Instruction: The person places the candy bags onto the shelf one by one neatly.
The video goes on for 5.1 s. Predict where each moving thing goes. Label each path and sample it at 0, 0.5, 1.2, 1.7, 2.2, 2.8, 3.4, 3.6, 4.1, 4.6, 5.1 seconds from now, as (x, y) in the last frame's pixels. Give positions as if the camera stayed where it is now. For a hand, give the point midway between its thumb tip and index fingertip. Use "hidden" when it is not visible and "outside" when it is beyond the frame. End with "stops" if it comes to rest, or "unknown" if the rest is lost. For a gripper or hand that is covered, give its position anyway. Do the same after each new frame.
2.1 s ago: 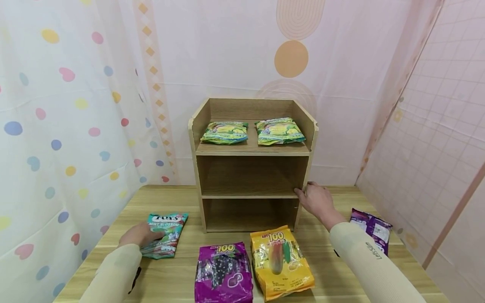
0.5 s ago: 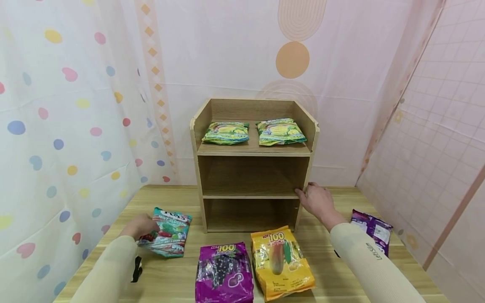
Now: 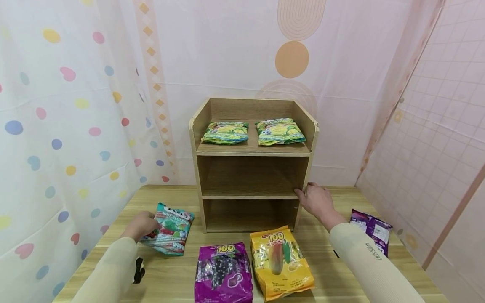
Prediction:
teal Fox's mint candy bag: (170, 229) (175, 219) (173, 199) (172, 188) (171, 183) (171, 180) (183, 181) (191, 183) (203, 185) (213, 187) (220, 188)
left hand: (149, 221) (154, 213) (153, 197) (151, 188) (153, 185) (153, 181) (165, 181) (171, 184) (181, 185) (190, 188) (198, 189)

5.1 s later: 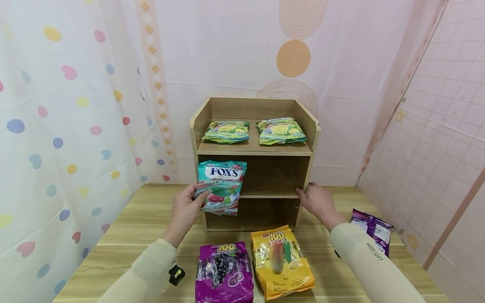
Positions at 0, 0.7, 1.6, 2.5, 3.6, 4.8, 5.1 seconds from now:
teal Fox's mint candy bag: (221, 187) (227, 183) (227, 185) (226, 184) (226, 179) stops
left hand: (199, 189) (205, 182) (216, 180) (217, 197) (221, 196) stops

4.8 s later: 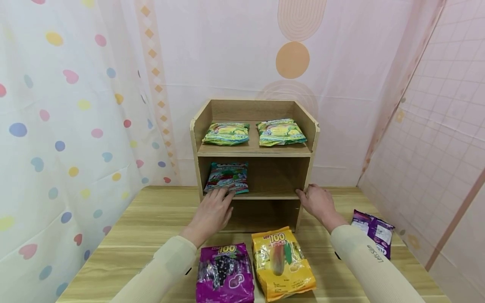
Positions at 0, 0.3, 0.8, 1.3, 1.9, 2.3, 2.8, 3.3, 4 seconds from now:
left hand: (223, 198) (224, 199) (226, 200) (225, 198) (205, 178) (191, 173) (191, 181) (192, 185) (192, 186)
right hand: (292, 198) (291, 198) (292, 198) (292, 197) (291, 197) (291, 197) (291, 197) (291, 197) (332, 199)

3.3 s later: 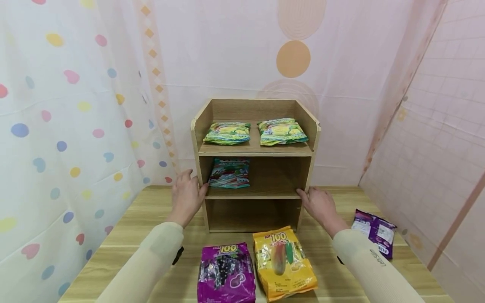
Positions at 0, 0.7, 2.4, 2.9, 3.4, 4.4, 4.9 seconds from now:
purple Fox's berries candy bag: (374, 232) (374, 232) hidden (362, 237) (360, 231) (355, 217) (354, 224)
right hand: (292, 197) (333, 198) unknown

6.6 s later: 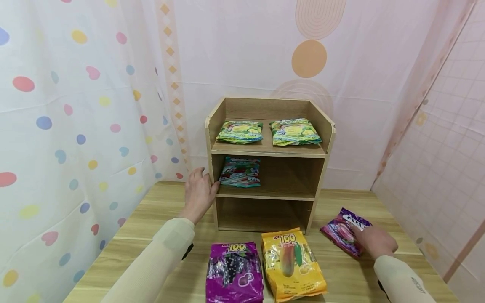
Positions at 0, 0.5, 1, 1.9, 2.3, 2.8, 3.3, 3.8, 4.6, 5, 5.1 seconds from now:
purple Fox's berries candy bag: (348, 232) (345, 233) (345, 233) (344, 234) (344, 232) (343, 227) (341, 220) (342, 214) (349, 204) (337, 202) (334, 202)

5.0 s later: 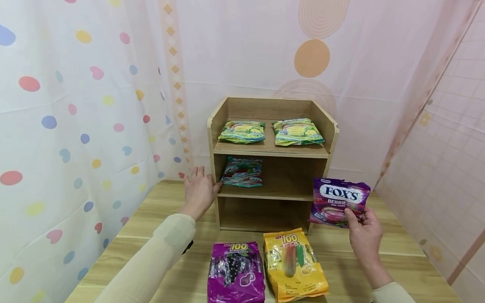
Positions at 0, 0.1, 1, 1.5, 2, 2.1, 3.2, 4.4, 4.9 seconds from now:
purple Fox's berries candy bag: (339, 203) (337, 202) (311, 201) (301, 198) (294, 193) (293, 191) (286, 184) stops
right hand: (336, 205) (333, 205) (310, 202) (299, 198) (294, 192) (292, 190) (291, 175) (266, 197) (272, 196)

